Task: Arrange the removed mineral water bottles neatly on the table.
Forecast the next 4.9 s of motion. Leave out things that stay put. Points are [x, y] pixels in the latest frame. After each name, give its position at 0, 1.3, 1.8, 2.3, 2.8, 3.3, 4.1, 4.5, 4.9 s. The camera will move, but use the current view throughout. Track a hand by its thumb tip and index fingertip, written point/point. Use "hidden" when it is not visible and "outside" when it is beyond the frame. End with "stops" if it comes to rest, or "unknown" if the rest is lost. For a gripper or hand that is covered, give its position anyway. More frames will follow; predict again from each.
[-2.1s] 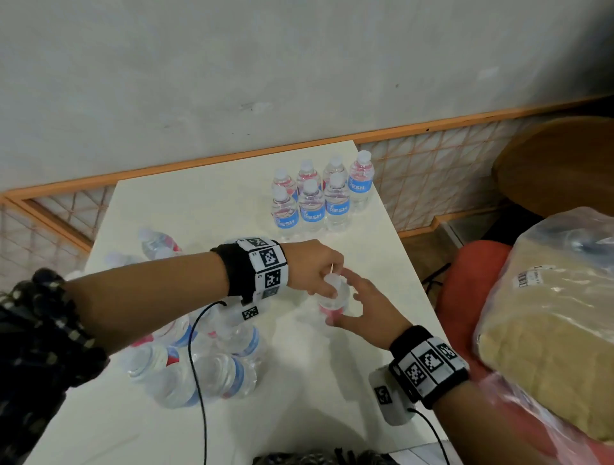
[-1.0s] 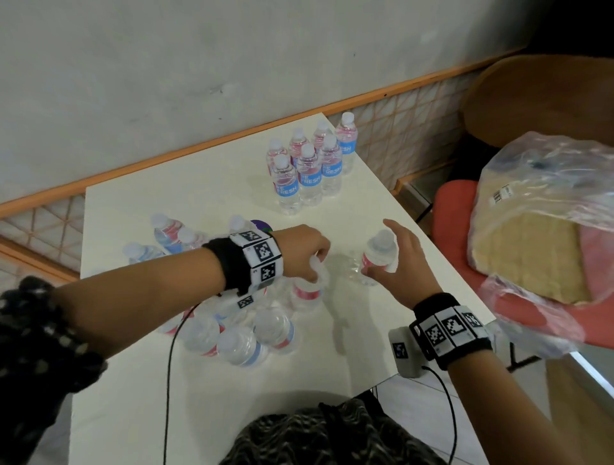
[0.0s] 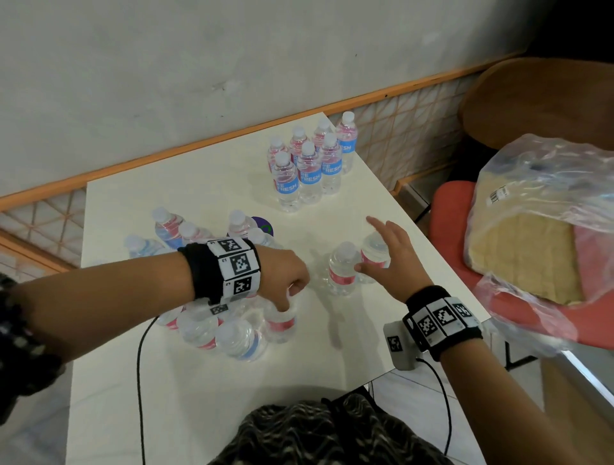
small clear water bottle with blue-red label: [372, 256] [413, 232] [414, 234] [412, 235] [408, 239] stops
small clear water bottle with blue-red label: [279, 320] [349, 266] [367, 253] [359, 238] [356, 198] [366, 168] [359, 160] stops
left hand: [288, 303]/[290, 292] [393, 220]/[372, 207] [399, 223]/[373, 209] [368, 240]/[352, 224] [357, 179]/[359, 172] [371, 146]/[361, 144] [356, 131]/[356, 137] [361, 142]/[358, 132] [354, 140]/[357, 134]
right hand: [356, 268]/[367, 219] [405, 242]/[413, 213] [406, 255]/[411, 221] [407, 257]/[407, 236] [406, 261]/[405, 241] stops

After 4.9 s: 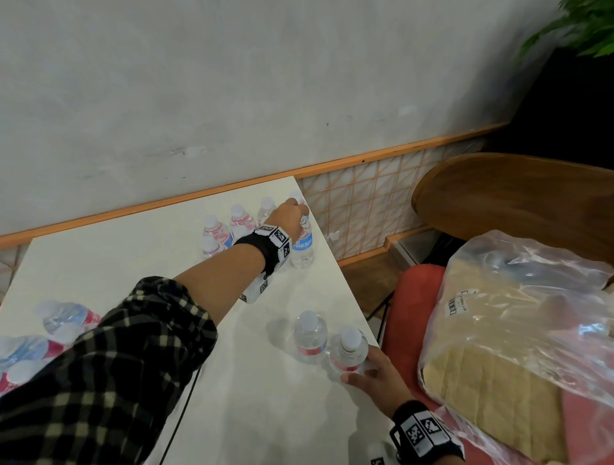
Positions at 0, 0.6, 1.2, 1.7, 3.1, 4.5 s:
small clear water bottle with blue-red label: [348, 353] [341, 338] [324, 305] [289, 309] [263, 305] [243, 281]
small clear water bottle with blue-red label: [310, 337] [310, 337] [285, 305] [255, 308] [216, 314] [216, 291]
left hand: [297, 224]/[304, 216] [327, 306]/[322, 297] [285, 313]/[289, 285] [264, 298]/[257, 265] [208, 298]/[210, 283] [208, 275]/[213, 258]
right hand: [342, 380]/[342, 347] [334, 362]/[342, 339] [314, 325]/[334, 305] [286, 332]/[307, 306] [263, 326]/[288, 308] [246, 302]/[269, 289]

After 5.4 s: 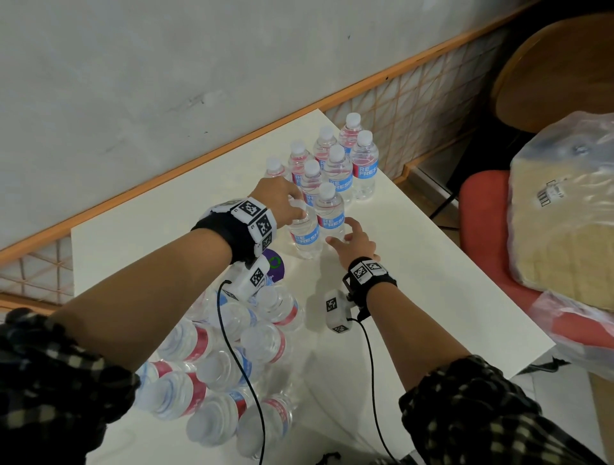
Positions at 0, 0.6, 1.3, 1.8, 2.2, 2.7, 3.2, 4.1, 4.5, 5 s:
small clear water bottle with blue-red label: [277, 305] [282, 304] [366, 281] [401, 275] [437, 258] [432, 230] [416, 216] [390, 191] [382, 188] [376, 184]
small clear water bottle with blue-red label: [264, 343] [264, 343] [269, 354] [311, 332] [399, 262] [404, 227] [387, 222] [364, 208] [357, 209] [355, 206]
left hand: [305, 211]/[299, 196] [282, 295]/[280, 284] [284, 350]/[273, 321] [326, 316]/[320, 300] [413, 244]/[406, 238] [420, 211]/[401, 203] [404, 241]/[378, 217] [383, 225]/[351, 217] [377, 221]/[357, 241] [374, 224]/[360, 248]
right hand: [328, 235]/[345, 218] [321, 298]/[315, 277] [348, 303]/[363, 267] [382, 297]/[399, 262] [419, 279]/[434, 247] [422, 253]/[442, 228] [405, 238]/[426, 218] [389, 218]/[402, 199] [386, 211]/[394, 193] [379, 209]/[388, 192]

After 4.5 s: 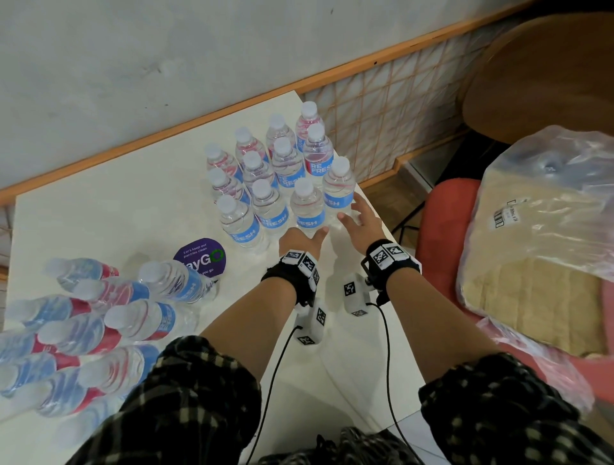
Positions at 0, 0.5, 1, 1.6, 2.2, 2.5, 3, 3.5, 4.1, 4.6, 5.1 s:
small clear water bottle with blue-red label: [308, 207] [307, 204] [303, 205] [302, 200] [300, 195] stops
left hand: [326, 223]/[307, 242] [324, 226]/[310, 248] [318, 230]/[309, 254] [315, 223]/[309, 246] [286, 248]/[287, 259] [269, 248]/[244, 242] [276, 243]/[260, 251] [331, 235]/[313, 221] [320, 222]/[297, 227] [311, 209]/[308, 226] [292, 171]/[291, 150]
right hand: [338, 213]/[351, 194] [332, 210]/[346, 192] [327, 212]/[343, 192] [332, 207]/[346, 184] [328, 217]/[347, 189] [329, 219]/[347, 191] [324, 207]/[345, 181] [332, 213]/[345, 192] [327, 206]/[343, 186] [329, 210]/[346, 187] [330, 217]/[343, 193]

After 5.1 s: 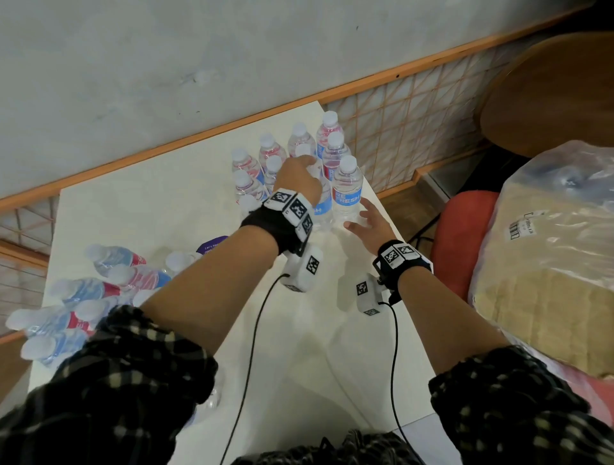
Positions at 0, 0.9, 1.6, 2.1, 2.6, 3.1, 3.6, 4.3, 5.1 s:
small clear water bottle with blue-red label: hidden [179, 410] [179, 410] [179, 410] [179, 410] [179, 410] [179, 410] [167, 418] [286, 339]
left hand: [310, 175]/[311, 156] [335, 165]/[344, 142] [274, 202]/[264, 165] [259, 221]/[249, 215] [274, 236]/[238, 182] [274, 233]/[242, 181] [269, 238]/[235, 191] [148, 459]/[191, 395] [200, 275]/[199, 247]
right hand: [344, 221]/[359, 199] [345, 226]/[360, 199] [343, 233]/[359, 204] [342, 243]/[358, 214] [348, 233]/[368, 201] [346, 226]/[360, 196] [359, 245]/[371, 221] [269, 365]/[269, 353] [253, 366]/[284, 334]

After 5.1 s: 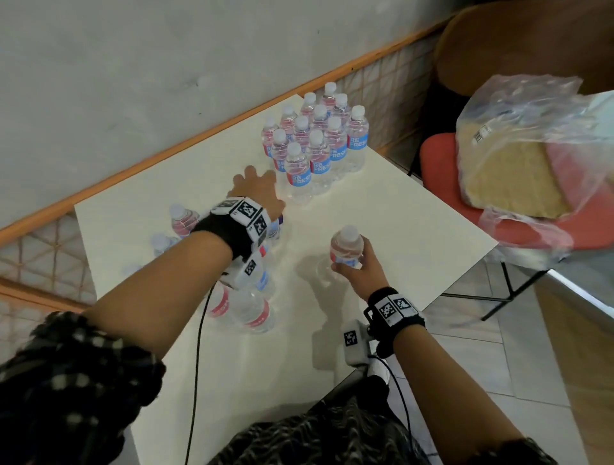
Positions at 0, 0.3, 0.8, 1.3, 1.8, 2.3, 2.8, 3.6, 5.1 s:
small clear water bottle with blue-red label: [346, 251] [364, 236] [382, 216] [401, 176] [387, 167] [363, 175] [343, 182] [334, 180] [333, 178]
small clear water bottle with blue-red label: [273, 226] [269, 222] [341, 209] [367, 172] [365, 162] [338, 177] [313, 194] stops
left hand: [280, 200]/[270, 183] [258, 205]/[255, 205] [341, 190]/[341, 182] [366, 159]/[367, 145] [385, 163]/[361, 145] [355, 177]/[331, 162] [329, 195]/[304, 181] [327, 198]/[311, 204] [283, 225]/[277, 222]
right hand: [334, 267]/[349, 240] [350, 249]/[366, 224] [369, 227]/[386, 204] [391, 190]/[402, 169] [384, 187]/[392, 171] [363, 193]/[370, 176] [341, 198]/[354, 182] [333, 200]/[346, 185] [339, 211]/[349, 195]

